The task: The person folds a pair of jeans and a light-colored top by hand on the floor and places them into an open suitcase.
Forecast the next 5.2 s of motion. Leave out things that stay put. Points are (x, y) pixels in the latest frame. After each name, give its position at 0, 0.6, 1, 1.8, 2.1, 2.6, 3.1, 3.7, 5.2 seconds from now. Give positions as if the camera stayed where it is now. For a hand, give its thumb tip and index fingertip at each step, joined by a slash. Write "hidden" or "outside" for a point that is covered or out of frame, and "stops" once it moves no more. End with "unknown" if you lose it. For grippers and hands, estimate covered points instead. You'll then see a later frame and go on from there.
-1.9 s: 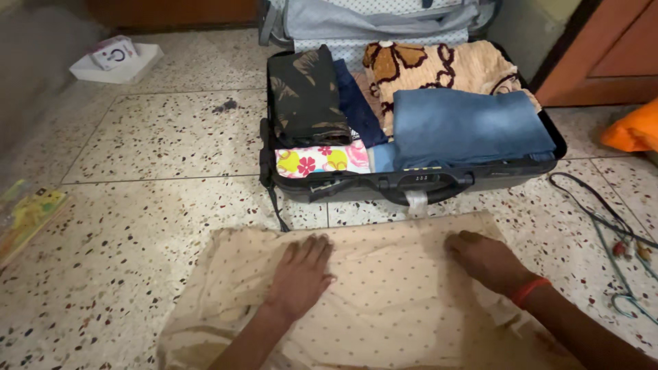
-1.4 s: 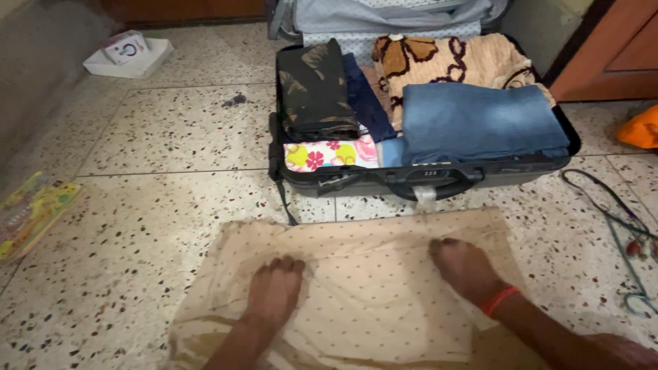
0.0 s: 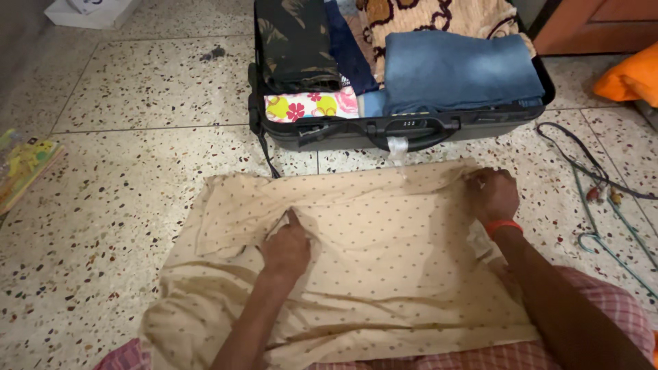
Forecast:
beige dotted top: (350, 267) (348, 254) (352, 246) (349, 239) (343, 239) (339, 246) (340, 249) (339, 254) (336, 259)
left hand: (308, 242)/(287, 211) (312, 234)/(290, 208) (322, 224)/(308, 198) (327, 225)/(310, 196) (342, 238)/(327, 204) (349, 244)/(319, 205) (351, 244)/(320, 205) (350, 244)/(324, 205) (361, 280)/(357, 232)
right hand: (470, 178)/(472, 177) (466, 171)/(476, 168) (468, 173)/(475, 168) (469, 167)/(487, 149) (448, 194)/(444, 185) (430, 238)/(450, 198) (439, 247)/(475, 214) (428, 235)/(456, 199) (464, 231)/(478, 243)

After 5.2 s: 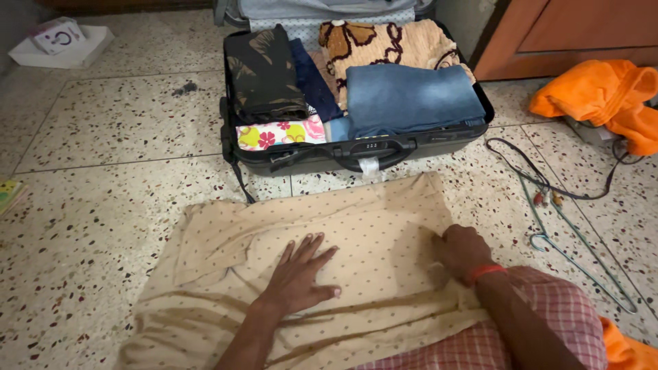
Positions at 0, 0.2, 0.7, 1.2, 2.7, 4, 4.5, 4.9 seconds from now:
beige dotted top: (314, 275) (311, 277) (322, 284) (317, 287) (324, 282) (329, 259) (332, 263) (332, 264)
left hand: (339, 293)/(333, 248) (341, 302)/(336, 250) (294, 274)/(291, 266) (230, 311)/(231, 306) (337, 292)/(334, 262) (230, 251)/(236, 235) (216, 248)/(224, 236) (221, 256)/(221, 239)
right hand: (430, 238)/(444, 249) (390, 253)/(391, 261) (403, 258)/(404, 257) (405, 292)/(420, 292) (384, 275)/(378, 270) (439, 184)/(443, 187) (447, 186)/(453, 189) (441, 193)/(455, 190)

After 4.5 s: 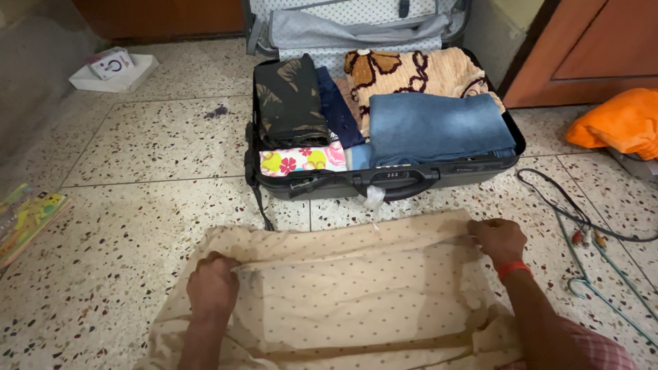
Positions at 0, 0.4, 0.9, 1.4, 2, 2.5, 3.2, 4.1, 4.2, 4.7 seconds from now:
beige dotted top: (344, 298) (344, 300) (341, 299) (341, 297) (337, 300) (338, 300) (337, 294) (335, 288) stops
left hand: (229, 274)/(238, 263) (234, 283)/(236, 266) (257, 277)/(265, 258) (261, 277)/(261, 266) (317, 284)/(315, 255) (274, 250)/(249, 229) (231, 232)/(227, 224) (222, 230)/(220, 226) (217, 231)/(215, 228) (276, 227)/(274, 224)
right hand: (472, 223)/(478, 227) (465, 231)/(481, 227) (465, 230)/(473, 219) (464, 232)/(470, 223) (380, 272)/(378, 239) (391, 252)/(401, 220) (404, 244)/(415, 216) stops

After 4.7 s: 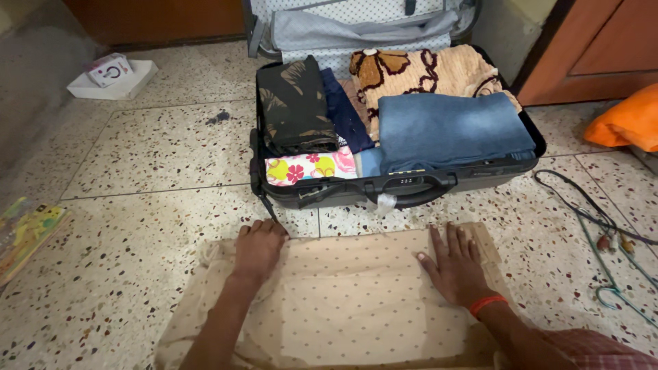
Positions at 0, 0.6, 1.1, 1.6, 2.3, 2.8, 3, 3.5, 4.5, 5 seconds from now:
left hand: (283, 240)/(281, 236) (278, 246)/(275, 236) (298, 264)/(296, 232) (234, 254)/(230, 240) (254, 257)/(247, 249) (235, 243)/(226, 236) (248, 249)/(250, 237) (292, 259)/(265, 232) (350, 309)/(343, 265) (312, 273)/(298, 243)
right hand: (422, 256)/(436, 226) (422, 256)/(437, 225) (422, 256)/(437, 226) (421, 256)/(435, 224) (422, 257)/(436, 226) (422, 258)/(437, 226) (422, 257)/(436, 225) (429, 250)/(449, 222) (434, 270)/(473, 248) (402, 287)/(400, 253)

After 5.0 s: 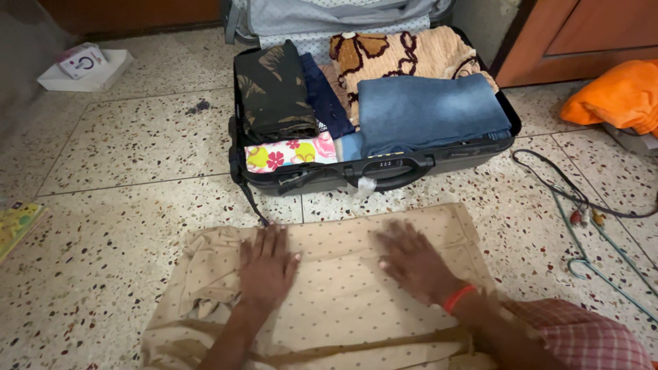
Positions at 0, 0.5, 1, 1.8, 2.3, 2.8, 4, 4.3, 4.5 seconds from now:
beige dotted top: (327, 293) (331, 298) (330, 307) (322, 326) (322, 325) (327, 324) (338, 293) (337, 287) (337, 285)
left hand: (296, 257)/(281, 228) (298, 259)/(278, 230) (299, 310)/(292, 291) outside outside/(131, 366) outside (181, 263)/(172, 257) (199, 255)/(183, 248) (209, 269)/(175, 263)
right hand: (383, 266)/(381, 234) (398, 253)/(420, 218) (414, 266)/(418, 241) outside/(491, 367) (489, 361)/(471, 330) (540, 356)/(519, 329) (479, 285)/(475, 272) (476, 282)/(468, 268) (478, 286)/(473, 264)

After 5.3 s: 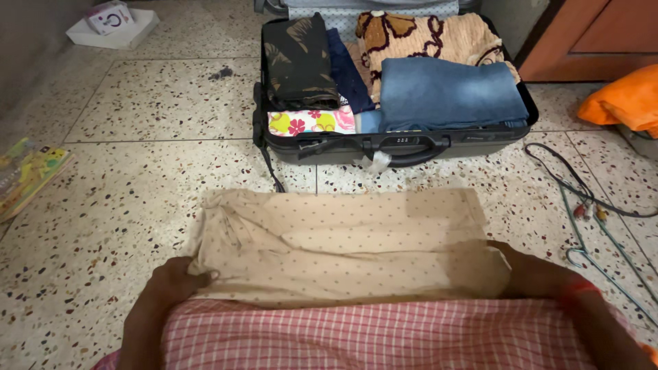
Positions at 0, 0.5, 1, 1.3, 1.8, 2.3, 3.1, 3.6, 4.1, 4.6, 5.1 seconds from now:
beige dotted top: (344, 249) (347, 251) (349, 241) (348, 220) (346, 220) (347, 222) (334, 223) (339, 223) (337, 236) (337, 245) (335, 257)
left hand: (218, 276)/(205, 275) (222, 208)/(182, 198) (228, 193)/(206, 180) (226, 165)/(212, 163) (225, 216)/(213, 214) (245, 215)/(213, 177) (248, 209)/(245, 196) (217, 256)/(224, 236) (171, 298)/(191, 272) (170, 324)/(179, 300) (154, 349)/(163, 309)
right hand: (490, 278)/(491, 241) (476, 208)/(488, 200) (458, 188)/(480, 184) (450, 163)/(471, 158) (480, 226)/(486, 228) (471, 231)/(473, 222) (434, 229)/(423, 213) (423, 258)/(420, 247) (466, 310)/(447, 279) (470, 312)/(463, 291) (492, 328)/(492, 307)

